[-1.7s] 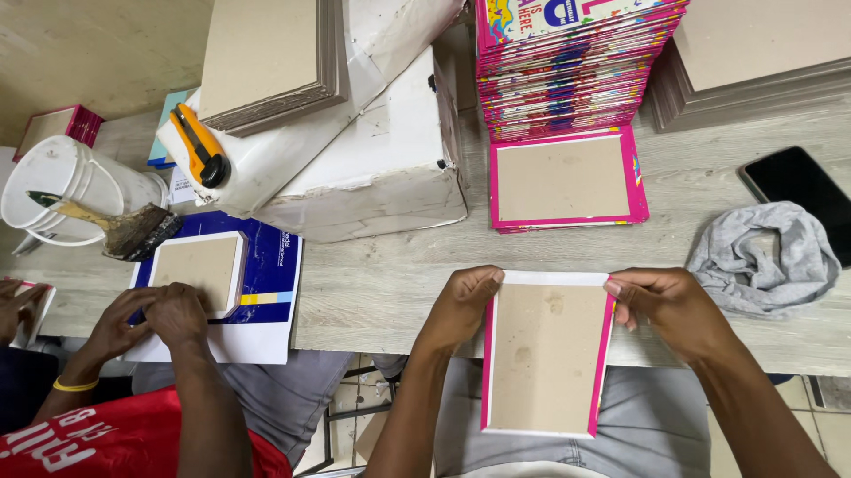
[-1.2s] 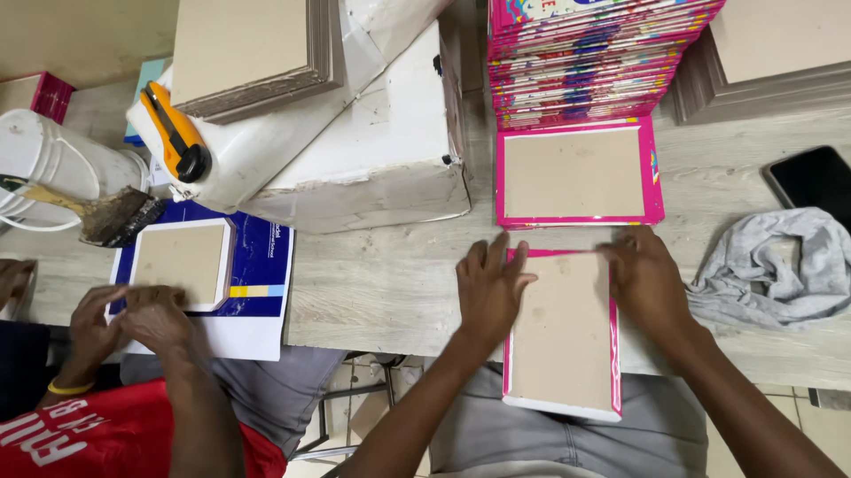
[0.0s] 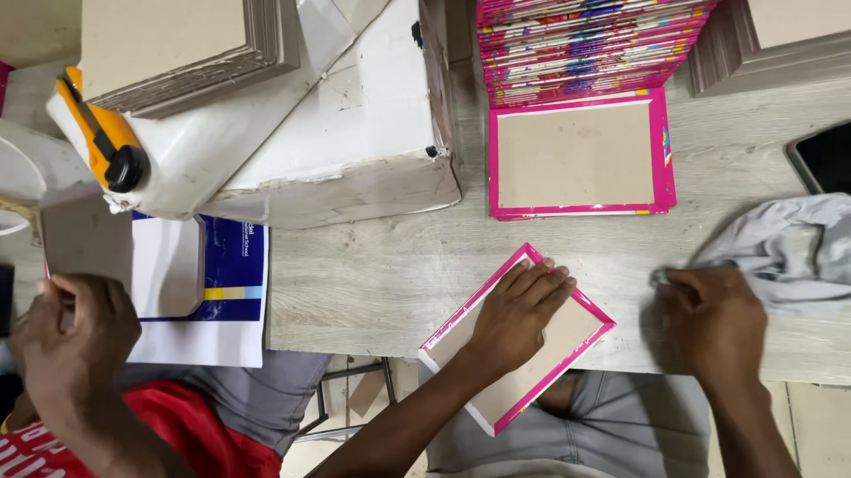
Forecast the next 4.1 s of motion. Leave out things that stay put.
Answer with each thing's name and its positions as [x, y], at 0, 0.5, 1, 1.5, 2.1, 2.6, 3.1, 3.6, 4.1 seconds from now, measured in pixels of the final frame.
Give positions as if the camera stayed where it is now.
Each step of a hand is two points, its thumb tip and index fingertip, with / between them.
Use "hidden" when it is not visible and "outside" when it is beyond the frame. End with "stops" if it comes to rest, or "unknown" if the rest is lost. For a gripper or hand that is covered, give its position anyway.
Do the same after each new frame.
pink-edged cardboard book cover: [517, 339] [512, 333] [509, 335] [509, 336] [515, 342] [520, 356] [508, 365] [521, 369] [630, 420]
grey cloth rag: [778, 252] [690, 250] [640, 259] [635, 256] [766, 250] [799, 246] stops
left hand: [535, 306]/[572, 282] [523, 307]/[548, 297] [531, 304]/[542, 305] [530, 303]/[545, 306] [523, 301]/[537, 276] [553, 297]/[523, 258] [548, 291]/[518, 282] [617, 337]/[550, 332] [601, 327]/[631, 327]
right hand: [670, 289]/[671, 272] [627, 328]/[618, 336] [554, 277]/[555, 284] [535, 246]/[536, 250] [704, 325]/[702, 282] [595, 307]/[596, 321] [579, 375]/[614, 421] [585, 402]/[600, 432] [779, 373]/[731, 392]

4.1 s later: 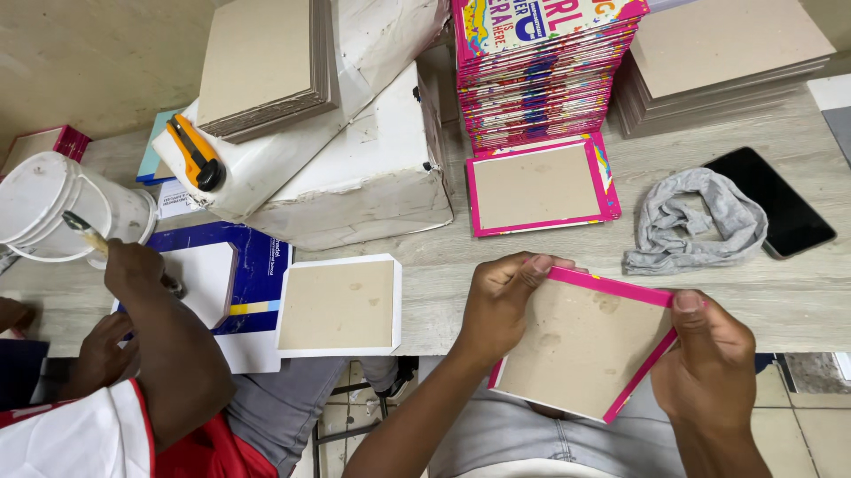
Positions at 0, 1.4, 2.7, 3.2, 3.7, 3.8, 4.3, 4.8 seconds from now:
pink-edged cardboard book cover: [582, 341] [559, 404] [542, 357] [557, 364] [599, 395] [601, 406] [615, 416] [616, 422]
left hand: [547, 256]/[573, 264] [573, 360]/[558, 377] [485, 312]/[478, 329] [486, 308]/[490, 319] [577, 338]/[572, 350] [576, 342]/[571, 352] [596, 371]/[589, 353] [590, 365]/[592, 376]
right hand: [683, 294]/[659, 320] [584, 354]/[574, 361] [644, 318]/[626, 307] [607, 331]/[634, 367] [586, 364]/[585, 367] [590, 364]/[589, 376] [601, 373]/[603, 387] [597, 377]/[606, 404]

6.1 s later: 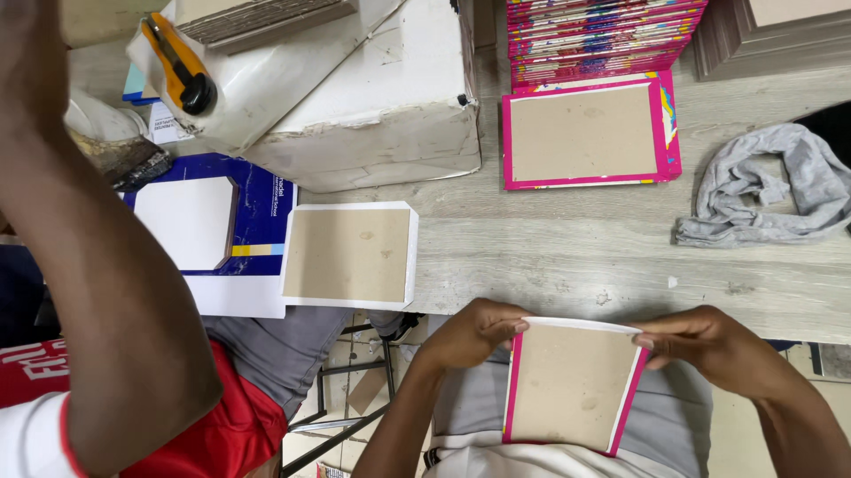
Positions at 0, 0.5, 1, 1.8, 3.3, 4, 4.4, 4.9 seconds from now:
pink-edged cardboard book cover: [572, 385] [566, 297] [563, 287] [538, 299] [538, 300] [537, 305] [565, 301] [562, 274]
grey cloth rag: [769, 186] [769, 186] [769, 186] [663, 217] [799, 218] stops
left hand: [528, 320]/[507, 343] [549, 238]/[558, 210] [587, 250]/[590, 213] [575, 276]/[578, 265] [571, 261]/[553, 233] [586, 276]/[533, 241] [555, 232]/[527, 262] [452, 197]/[494, 225]
right hand: [640, 344]/[615, 338] [636, 237]/[629, 237] [600, 265]/[610, 238] [563, 224]/[559, 228] [653, 256]/[638, 252] [621, 320]/[625, 284] [655, 290]/[640, 302] [625, 331]/[608, 310]

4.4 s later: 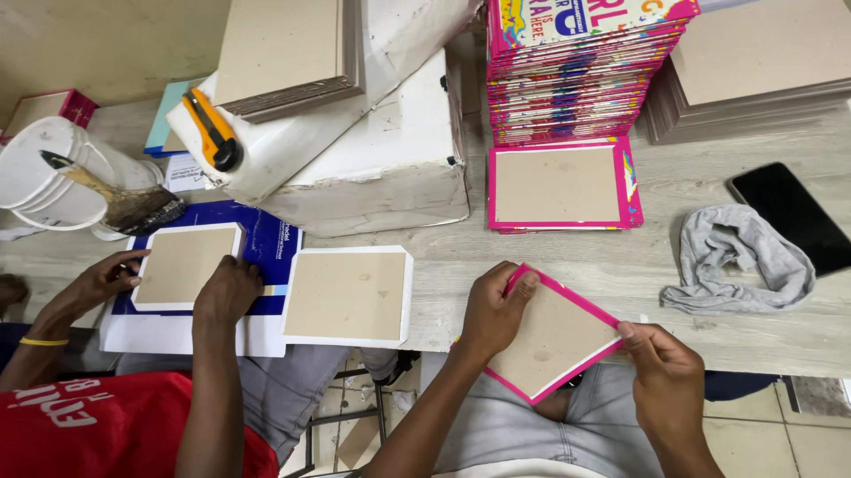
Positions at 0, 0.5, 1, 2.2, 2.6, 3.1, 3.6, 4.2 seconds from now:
pink-edged cardboard book cover: [548, 335] [544, 310] [561, 187] [585, 206] [587, 187] [567, 191] [566, 191] [571, 186]
small stack of pink book covers: [562, 186] [562, 186] [563, 195] [587, 190] [590, 180] [568, 197] [567, 197] [572, 191]
left hand: [535, 272]/[513, 299] [446, 242]/[483, 266] [490, 199]/[479, 197] [519, 197]/[510, 166] [520, 191]/[505, 168] [541, 171]/[502, 153] [552, 234]/[496, 179] [543, 237]/[509, 191]
right hand: [626, 325]/[615, 336] [602, 362]/[587, 344] [590, 229]/[607, 184] [637, 205]/[655, 170] [639, 195]/[653, 177] [608, 174]/[630, 166] [593, 247]/[619, 172] [593, 237]/[627, 185]

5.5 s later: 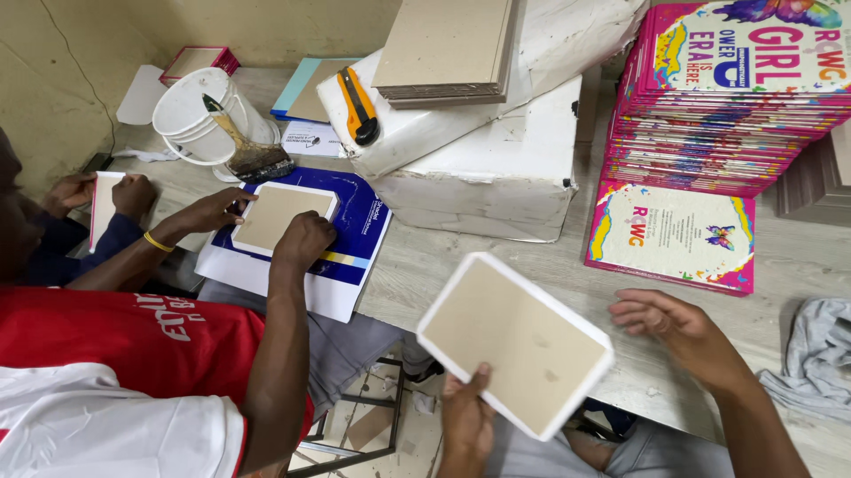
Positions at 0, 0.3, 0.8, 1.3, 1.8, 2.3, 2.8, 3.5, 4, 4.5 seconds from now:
grey cloth rag: [814, 365] [814, 365] [814, 365] [814, 365] [814, 365] [814, 365] [732, 311] [796, 353] [784, 344] [678, 309]
cardboard cover with white paper flaps: [515, 345] [626, 369] [614, 385] [610, 352] [617, 361] [595, 368] [608, 366] stops
left hand: [489, 368]/[471, 349] [516, 362]/[546, 343] [569, 326]/[567, 324] [572, 292]/[581, 276] [600, 312]/[609, 298] [608, 355]/[639, 319] [616, 345]/[623, 330] [615, 357]/[642, 321] [626, 357]/[623, 311] [622, 352]/[608, 333]
right hand: [646, 313]/[619, 296] [678, 352]/[659, 342] [661, 360]/[659, 357] [672, 339]/[675, 315] [681, 343]/[676, 316] [673, 388]/[677, 360] [635, 321]/[627, 316] [702, 391]/[702, 398] [700, 387]/[706, 405] [596, 313]/[593, 305]

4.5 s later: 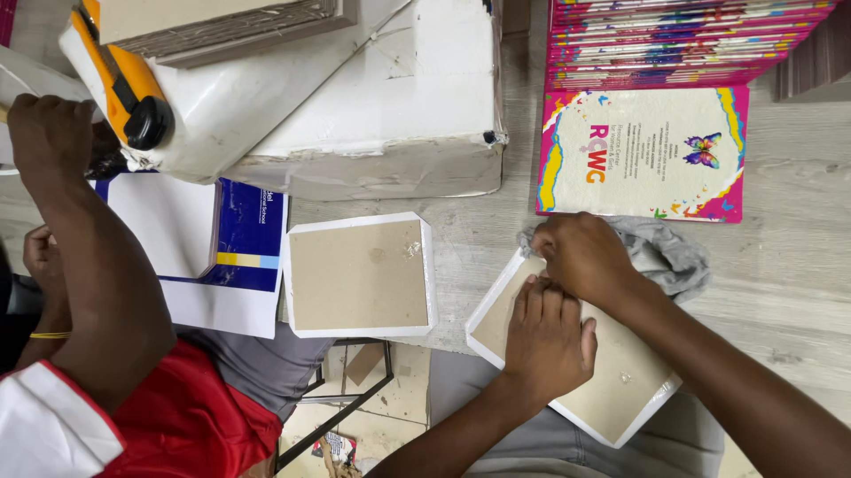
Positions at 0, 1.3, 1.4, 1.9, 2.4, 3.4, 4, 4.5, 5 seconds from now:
grey cloth rag: [654, 256] [850, 231] [850, 231] [850, 231] [850, 231] [850, 231] [751, 261] [809, 266] [744, 267]
cardboard cover with white paper flaps: [578, 345] [566, 353] [558, 357] [595, 379] [603, 324] [593, 349] [596, 344] [600, 351] [592, 349]
left hand: [590, 324]/[573, 302] [547, 400]/[532, 400] [538, 399]/[520, 390] [539, 357]/[554, 327] [526, 269]/[535, 262] [615, 334]/[620, 295] [617, 331]/[615, 302] [617, 336]/[626, 288] [620, 336]/[608, 295]
right hand: [558, 269]/[553, 261] [633, 329]/[630, 309] [624, 331]/[621, 316] [587, 358]/[578, 322] [649, 316]/[667, 269] [714, 286]/[703, 278] [618, 284]/[617, 284] [720, 358]/[706, 367] [610, 279]/[604, 274]

